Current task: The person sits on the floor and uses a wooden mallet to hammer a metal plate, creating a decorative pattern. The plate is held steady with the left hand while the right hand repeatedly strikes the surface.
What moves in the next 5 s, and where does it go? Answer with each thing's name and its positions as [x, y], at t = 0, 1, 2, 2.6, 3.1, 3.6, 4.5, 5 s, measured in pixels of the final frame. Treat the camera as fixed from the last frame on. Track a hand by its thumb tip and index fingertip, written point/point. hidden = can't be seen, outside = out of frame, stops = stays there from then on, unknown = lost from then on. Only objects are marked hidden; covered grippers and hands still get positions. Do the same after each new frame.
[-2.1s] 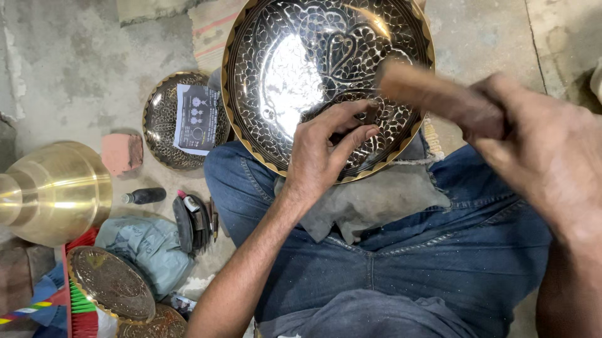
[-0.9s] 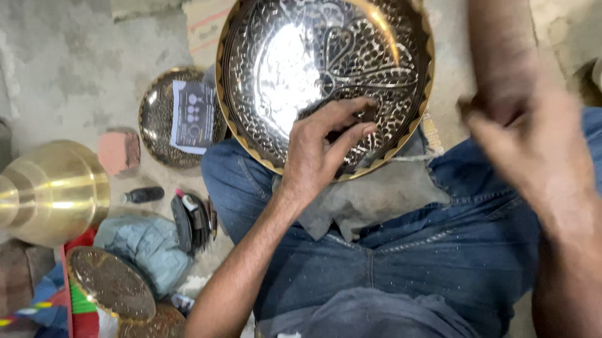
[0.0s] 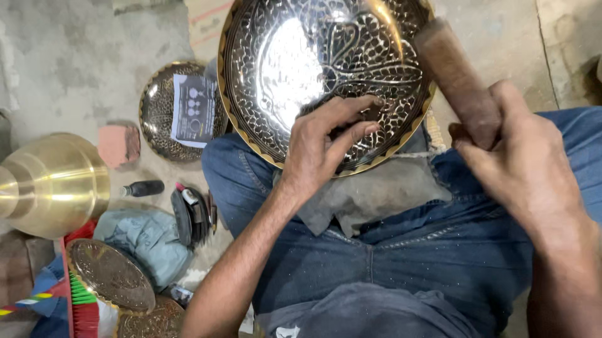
wooden mallet stick: [461, 84] [470, 101] [452, 119] [456, 109] [429, 99] [461, 57] [450, 90] [432, 104]
small metal chisel: [373, 113] [382, 111] [383, 114] [365, 106] [360, 108] [362, 107] [365, 107] [362, 111]
left hand: [372, 129]/[371, 100] [376, 134]/[379, 103] [376, 134]/[381, 101] [366, 125]/[366, 97] [363, 123]/[359, 95] [366, 125]/[362, 97] stops
right hand: [461, 141]/[489, 111] [461, 144]/[493, 124] [471, 157]/[490, 130] [474, 144]/[495, 125] [467, 118]/[476, 97] [469, 114]/[491, 75] [471, 122]/[478, 82] [473, 130]/[482, 116]

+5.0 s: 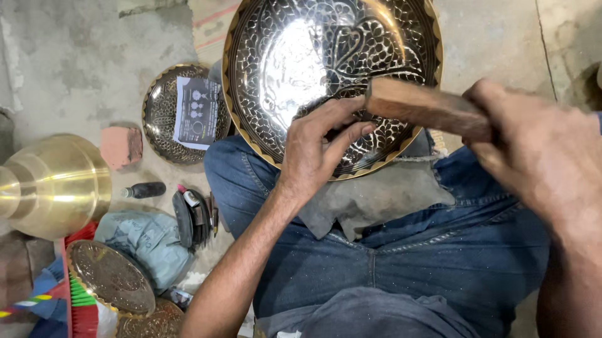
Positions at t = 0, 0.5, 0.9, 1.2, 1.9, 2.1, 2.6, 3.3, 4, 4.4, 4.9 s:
wooden mallet stick: [433, 109] [439, 106] [433, 113] [455, 103] [435, 129] [480, 155] [470, 236] [470, 236] [470, 236] [470, 236] [467, 224]
small metal chisel: [363, 115] [368, 114] [366, 116] [371, 114] [371, 120] [306, 117] [270, 181] [284, 164] [300, 154] [303, 147] [312, 124]
left hand: [369, 130]/[366, 104] [369, 133]/[366, 104] [371, 134]/[368, 103] [369, 134]/[369, 104] [368, 131]/[373, 101] [309, 135]/[300, 112] [279, 184]/[267, 167] [293, 168]/[280, 150] [312, 161]/[300, 143] [315, 155]/[304, 136] [325, 135]/[312, 113]
right hand: [474, 134]/[483, 121] [472, 135]/[485, 111] [477, 143]/[489, 124] [461, 150]/[485, 119] [462, 162]/[476, 135] [482, 196]/[510, 178] [471, 175]/[491, 150] [452, 207]/[445, 203] [509, 179]/[505, 207] [466, 156]/[479, 155] [448, 226]/[474, 188]

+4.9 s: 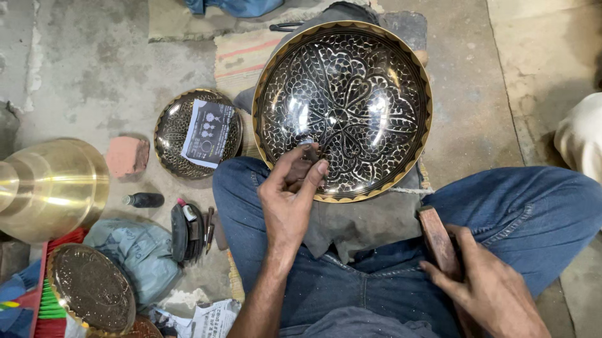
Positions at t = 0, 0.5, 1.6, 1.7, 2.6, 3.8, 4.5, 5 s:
wooden mallet stick: [449, 265] [491, 228] [426, 145] [419, 138] [427, 127] [437, 104] [424, 137] [441, 134]
small metal chisel: [312, 155] [313, 147] [348, 137] [349, 136] [363, 132] [361, 133] [361, 137] [343, 129]
left hand: [324, 167]/[313, 146] [325, 158]/[312, 137] [356, 147]/[348, 129] [355, 146]/[348, 128] [366, 150]/[362, 125] [363, 150]/[362, 126] [362, 152]/[361, 126] [350, 146]/[348, 125]
right hand: [431, 266]/[455, 232] [457, 243]/[474, 222] [446, 184]/[452, 132] [445, 172]/[445, 123] [453, 149]/[466, 129] [456, 150]/[476, 130] [453, 168]/[466, 143] [423, 165]/[448, 146]

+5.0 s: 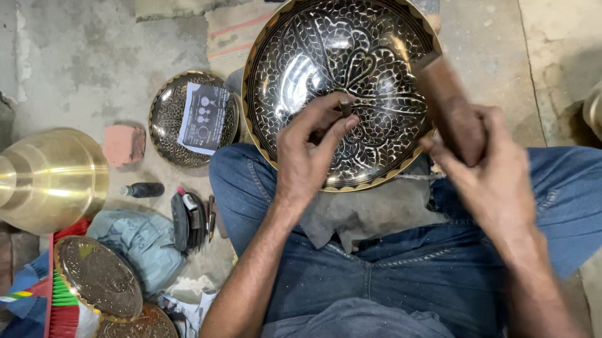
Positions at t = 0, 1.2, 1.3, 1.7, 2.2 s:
wooden mallet stick: [453, 111] [434, 109] [436, 105] [476, 76] [429, 115]
small metal chisel: [346, 109] [369, 111] [368, 111] [370, 112] [367, 115]
left hand: [354, 127]/[352, 104] [370, 129]/[371, 103] stops
right hand: [432, 145]/[459, 123] [463, 139]/[471, 105] [465, 128]/[479, 101] [459, 130]/[481, 111] [458, 142]/[474, 123]

